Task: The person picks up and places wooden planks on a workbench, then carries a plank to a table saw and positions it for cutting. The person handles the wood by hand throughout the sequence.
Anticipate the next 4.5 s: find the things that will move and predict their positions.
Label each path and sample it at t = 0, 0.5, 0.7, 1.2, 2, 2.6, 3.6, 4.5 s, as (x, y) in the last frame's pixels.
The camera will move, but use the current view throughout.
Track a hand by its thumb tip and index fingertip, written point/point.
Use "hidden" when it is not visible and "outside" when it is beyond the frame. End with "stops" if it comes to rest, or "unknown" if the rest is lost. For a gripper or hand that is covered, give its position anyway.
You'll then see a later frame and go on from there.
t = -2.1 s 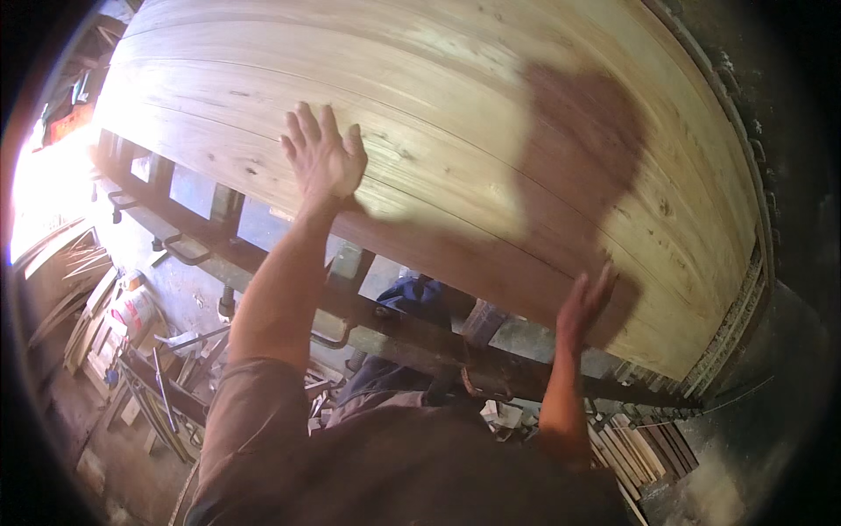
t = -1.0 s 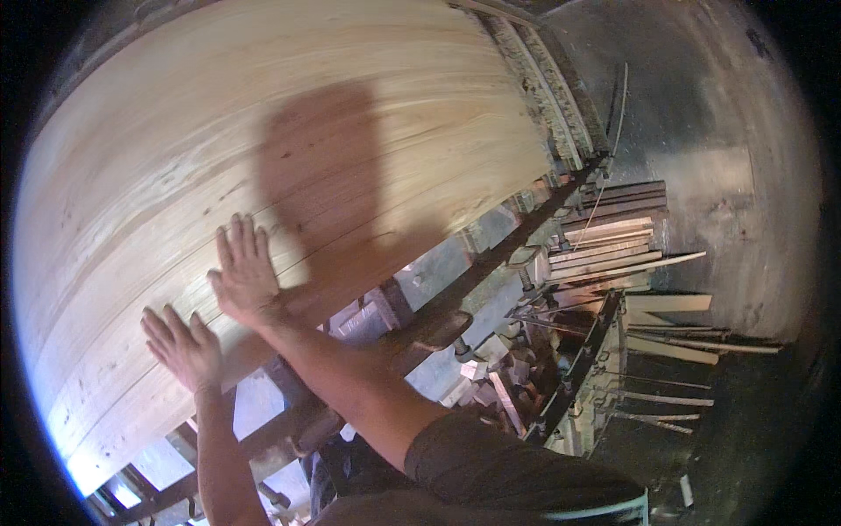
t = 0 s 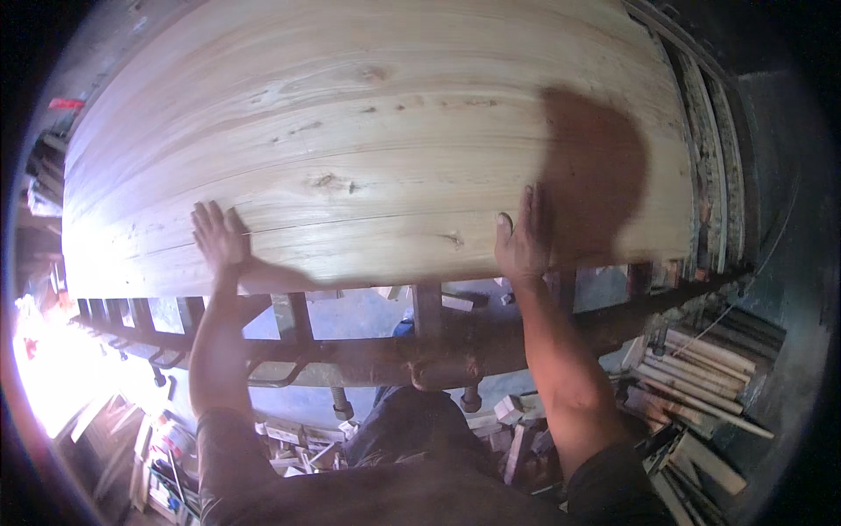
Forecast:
left hand: (229, 214)/(210, 202) (480, 178)/(442, 154) (480, 171)/(440, 149) (475, 171)/(441, 148) (469, 178)/(435, 154) (604, 154)/(585, 127) (602, 154)/(584, 133) (615, 156)/(599, 136)
right hand: (502, 219)/(531, 189) (508, 220)/(535, 190) (504, 214)/(529, 185) (607, 142)/(619, 121) (606, 117)/(618, 95) (600, 106)/(615, 87) (665, 157)/(680, 147) (666, 157)/(678, 147)

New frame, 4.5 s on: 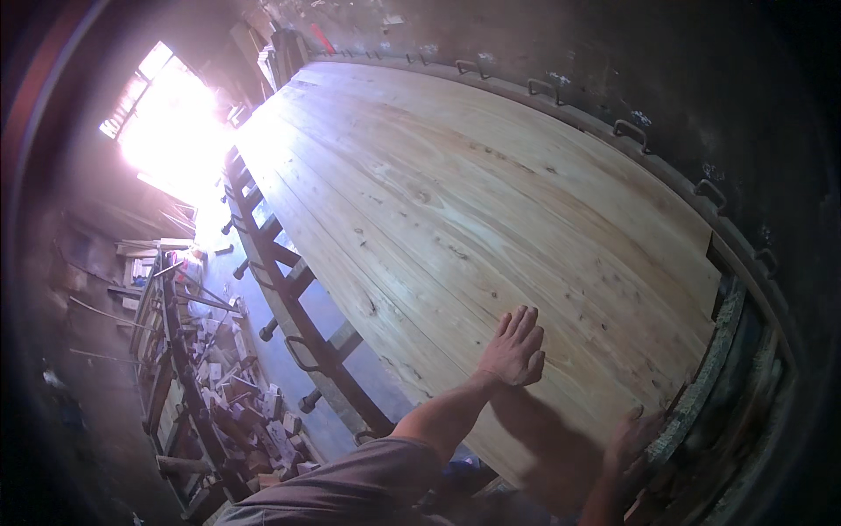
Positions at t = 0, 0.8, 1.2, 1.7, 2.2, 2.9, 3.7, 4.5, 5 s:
right hand: (641, 412)/(664, 410) (631, 404)/(658, 406) (631, 404)/(661, 406) (637, 410)/(660, 408) (634, 403)/(654, 395) (637, 409)/(663, 409) stops

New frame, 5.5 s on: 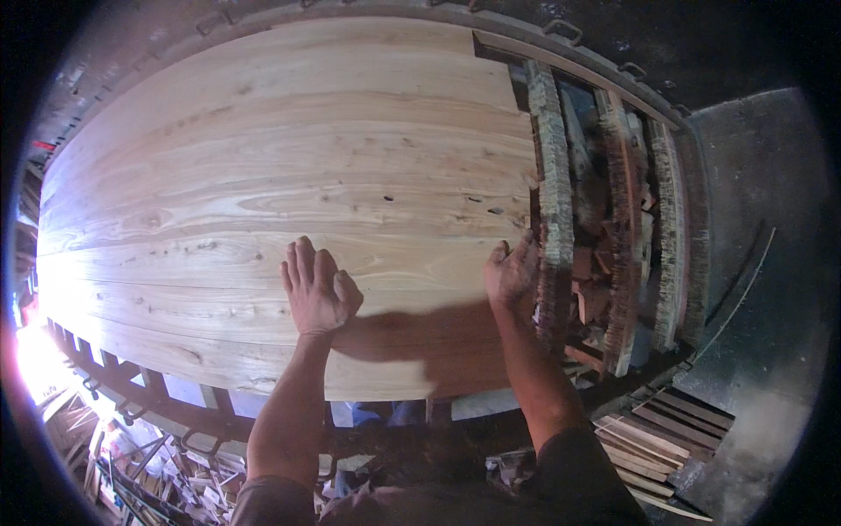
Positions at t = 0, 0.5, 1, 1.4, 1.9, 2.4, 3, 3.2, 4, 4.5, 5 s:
left hand: (340, 277)/(321, 252) (345, 272)/(325, 243) (335, 401)/(331, 374) (224, 502)/(214, 490) (197, 508)/(192, 503) (158, 500)/(158, 496) (84, 445)/(84, 442) (74, 430)/(75, 428) (61, 388)/(63, 388) unknown
right hand: (501, 246)/(533, 230) (502, 238)/(533, 225) (461, 396)/(470, 371) (255, 502)/(242, 486) (200, 499)/(190, 489) (115, 465)/(111, 460) (79, 421)/(78, 415) (72, 406)/(72, 401) (41, 335)/(39, 327) (40, 331)/(42, 335) (42, 323)/(45, 324)

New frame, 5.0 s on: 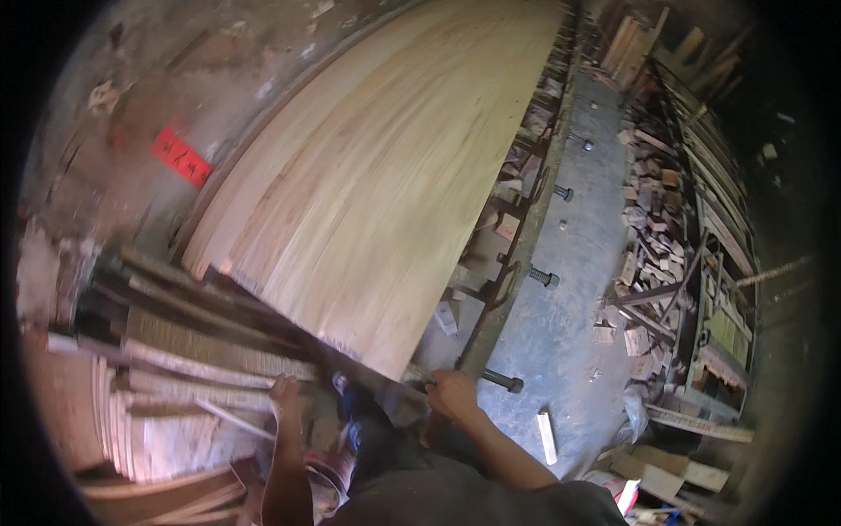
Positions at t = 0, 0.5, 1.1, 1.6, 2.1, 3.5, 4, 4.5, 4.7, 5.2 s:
narrow pale wooden plank: (476, 197) (470, 192) (481, 179) (492, 202) (467, 219) stops
wide pale wooden plank: (444, 181) (444, 181) (444, 181) (444, 181) (432, 173) (412, 227) (434, 226) (438, 188) stops
pale wooden plank: (414, 166) (414, 166) (414, 166) (414, 166) (414, 166) (414, 166) (414, 166) (380, 222) (382, 216) (384, 182)
left hand: (291, 382)/(285, 376) (282, 268)/(268, 259) (278, 274)/(266, 264) (278, 274)/(265, 264) (280, 272)/(266, 262) (333, 336)/(333, 337) (338, 350)/(339, 352) (302, 326)/(308, 327) (297, 321)/(305, 323) (298, 317)/(309, 312)
right hand: (428, 388)/(435, 380) (422, 343)/(434, 348) (432, 348)/(428, 355) (447, 357)/(455, 361) (327, 350)/(332, 315) (345, 343)/(342, 313) (358, 353)/(360, 321) (355, 354)/(354, 344) (351, 352)/(349, 344) (299, 322)/(299, 303)

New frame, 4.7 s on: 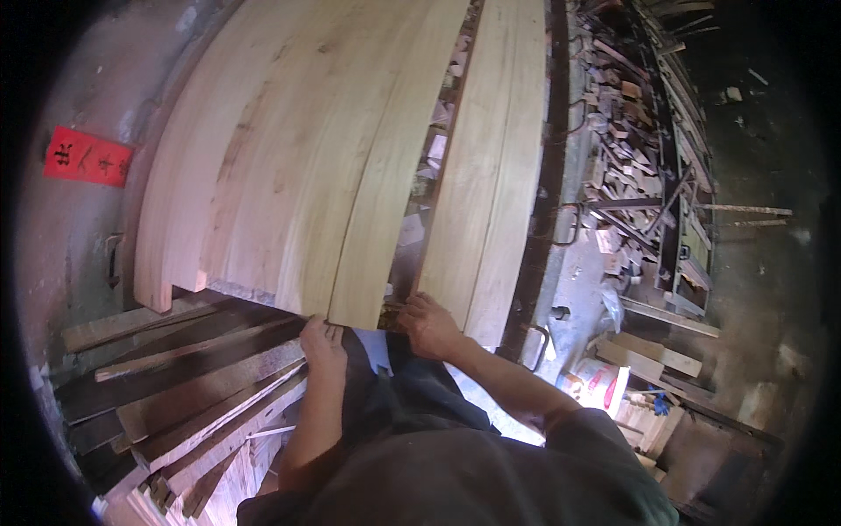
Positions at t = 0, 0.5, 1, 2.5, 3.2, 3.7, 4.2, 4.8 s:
pale wooden plank: (394, 151) (418, 107) (456, 106) (275, 159) stops
narrow streaked wooden plank: (352, 139) (352, 139) (352, 139) (392, 131) (414, 98) stops
wide knotted wooden plank: (302, 126) (302, 126) (302, 126) (302, 126) (280, 143) (284, 138) (281, 140) (271, 148)
left hand: (319, 312)/(325, 309) (321, 309)/(327, 294) (357, 329)/(352, 320) (317, 317)/(297, 302) (255, 283)/(254, 278) (262, 267)/(261, 266) (264, 262)/(256, 257) (232, 331)/(234, 327)
right hand: (411, 332)/(403, 323) (337, 321)/(328, 296) (370, 320)/(360, 305) (362, 227)/(374, 226) (296, 203)/(308, 197) (299, 200)/(315, 202) (297, 209)/(317, 192) (300, 270)/(304, 232)

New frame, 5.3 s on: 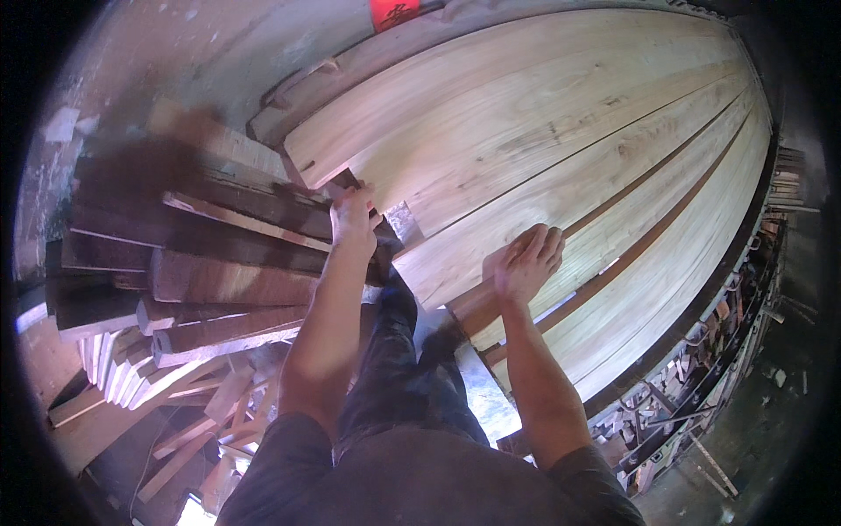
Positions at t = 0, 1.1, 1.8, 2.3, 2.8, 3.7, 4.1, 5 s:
wide knotted wooden plank: (578, 178) (569, 176) (574, 175) (585, 173) (593, 179) (581, 177) (594, 192) (604, 191)
smooth pale wooden plank: (515, 96) (509, 114) (512, 109) (519, 101) stops
left hand: (371, 185)/(367, 184) (383, 181)/(380, 181) (363, 196)/(363, 188) (360, 195)/(350, 185) (412, 223)/(410, 219) (445, 213)/(430, 213) (434, 195)/(428, 195) (421, 212)/(412, 206)
right hand: (520, 241)/(546, 226) (519, 247)/(548, 226) (518, 249)/(547, 229) (516, 247)/(548, 228) (517, 247)/(547, 227) (516, 246)/(540, 225) (389, 299)/(377, 284) (484, 181)/(487, 170)

